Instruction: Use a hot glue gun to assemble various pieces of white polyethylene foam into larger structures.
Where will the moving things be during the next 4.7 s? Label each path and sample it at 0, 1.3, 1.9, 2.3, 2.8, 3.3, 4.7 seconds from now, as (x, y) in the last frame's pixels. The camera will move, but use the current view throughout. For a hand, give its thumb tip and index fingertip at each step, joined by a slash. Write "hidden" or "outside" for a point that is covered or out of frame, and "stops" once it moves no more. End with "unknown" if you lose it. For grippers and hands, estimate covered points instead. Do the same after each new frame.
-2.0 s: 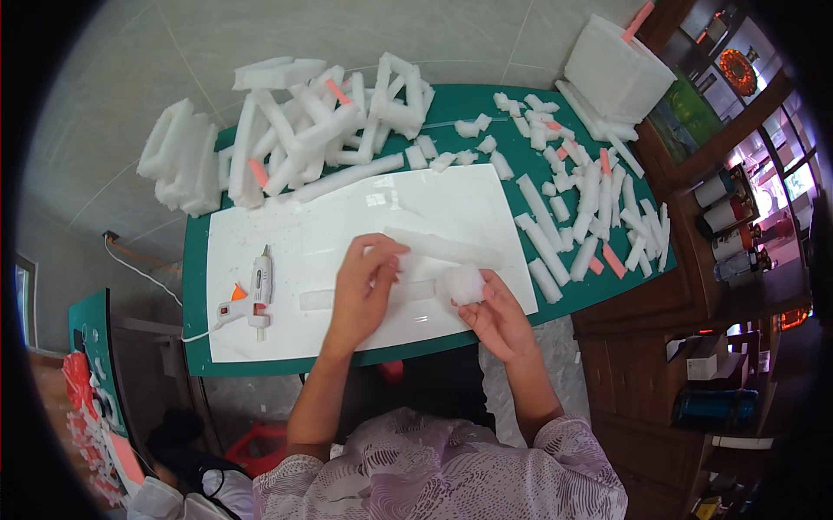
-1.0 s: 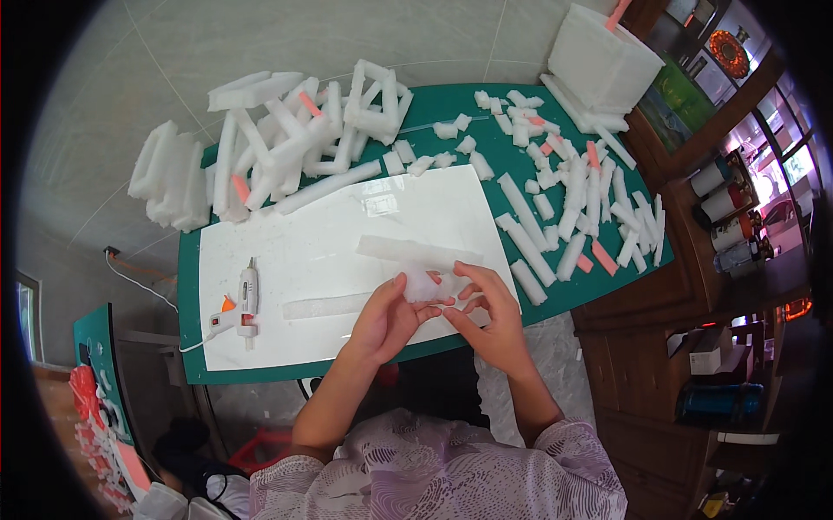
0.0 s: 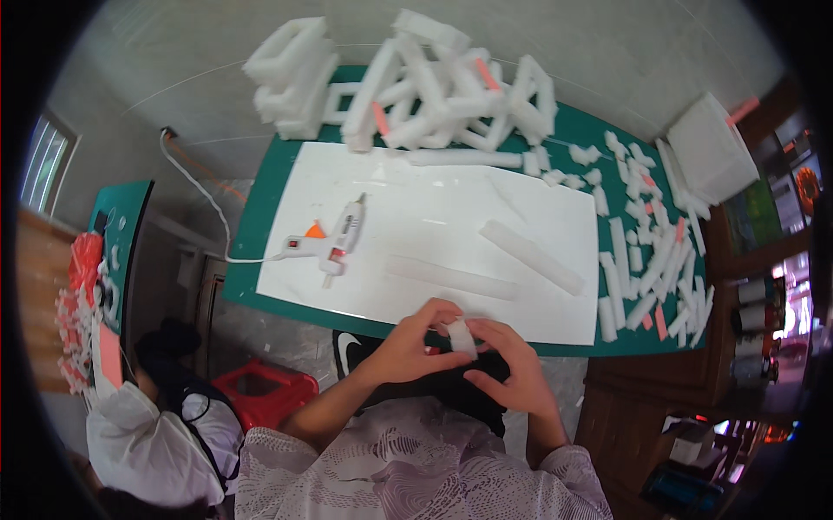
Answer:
white hot glue gun with orange trigger: (337, 239) (337, 239) (337, 239) (337, 239) (337, 239) (337, 239) (396, 202)
small white foam block: (459, 335) (432, 327) (429, 325) (427, 323) (433, 319) (424, 326) (482, 169)
left hand: (458, 352)/(453, 310) (427, 339)/(426, 312) (419, 342)/(427, 310) (413, 331)/(418, 309) (418, 326)/(419, 306) (413, 339)/(411, 315) (357, 202)/(379, 169)
right hand: (473, 363)/(475, 323) (441, 349)/(438, 319) (437, 341)/(436, 310) (434, 343)/(435, 305) (438, 337)/(444, 311) (433, 340)/(434, 314) (496, 178)/(487, 154)

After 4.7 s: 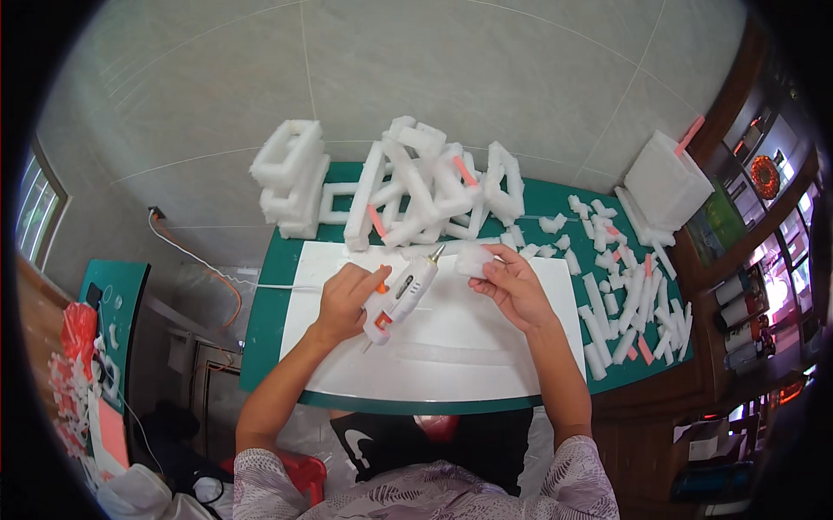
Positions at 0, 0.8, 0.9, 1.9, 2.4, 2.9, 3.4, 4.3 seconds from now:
white hot glue gun with orange trigger: (401, 294) (414, 312) (414, 313) (416, 314) stops
left hand: (365, 296)/(385, 267) (377, 311)/(400, 285) stops

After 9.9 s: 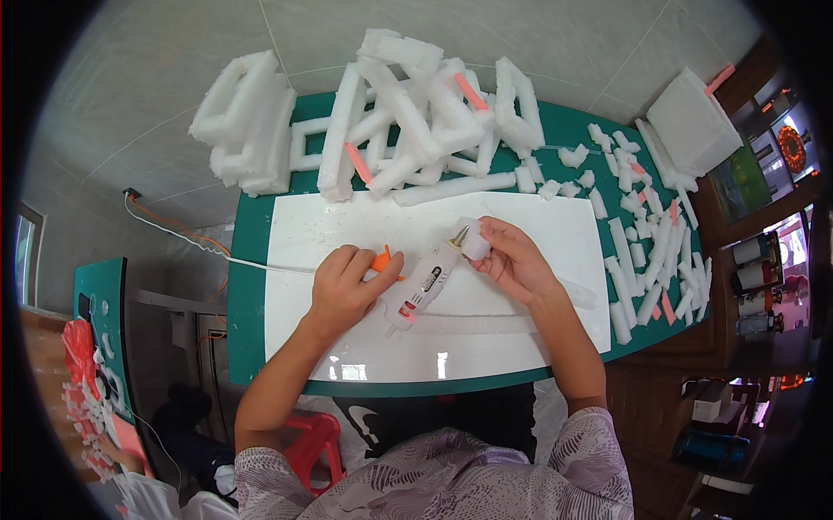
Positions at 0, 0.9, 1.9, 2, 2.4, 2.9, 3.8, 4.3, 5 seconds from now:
white hot glue gun with orange trigger: (422, 279) (423, 281) (416, 281) (416, 281) (415, 282) (414, 281) (401, 261) (314, 287) (300, 313)
small white foam block: (469, 231) (468, 232) (470, 235) (470, 235) (471, 236) (471, 236) (480, 235) (511, 233) (523, 269)
small white foam block: (476, 247) (476, 248) (477, 253) (478, 253) (479, 255) (479, 255) (490, 251) (519, 252) (528, 283)
left hand: (377, 277)/(398, 256) (379, 277)/(399, 257) (371, 278)/(396, 255) (371, 278)/(396, 254) (370, 279)/(395, 255) (366, 279)/(395, 253) (348, 268)/(376, 237) (280, 313)/(292, 278) (281, 347)/(280, 310)
right hand: (484, 223)/(471, 233) (483, 225)/(471, 232) (484, 229)/(464, 230) (484, 229)/(464, 230) (485, 229)/(463, 232) (485, 230)/(463, 232) (498, 227)/(474, 226) (528, 230)/(502, 227) (541, 267)/(524, 256)

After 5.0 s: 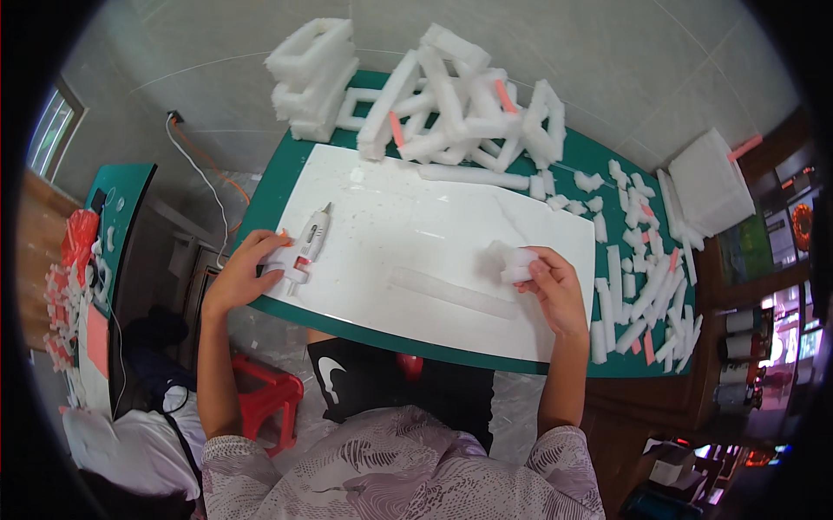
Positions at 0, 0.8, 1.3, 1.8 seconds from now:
small white foam block: (515, 259) (458, 339) (445, 343) (382, 270)
small white foam block: (517, 273) (475, 341) (460, 346) (508, 320)
left hand: (276, 276)/(287, 242) (459, 355)/(483, 311) (438, 354)/(462, 320) (376, 285)/(384, 254)
right hand: (532, 259)/(519, 248) (474, 350)/(466, 326) (463, 358)/(453, 334) (512, 332)/(514, 313)

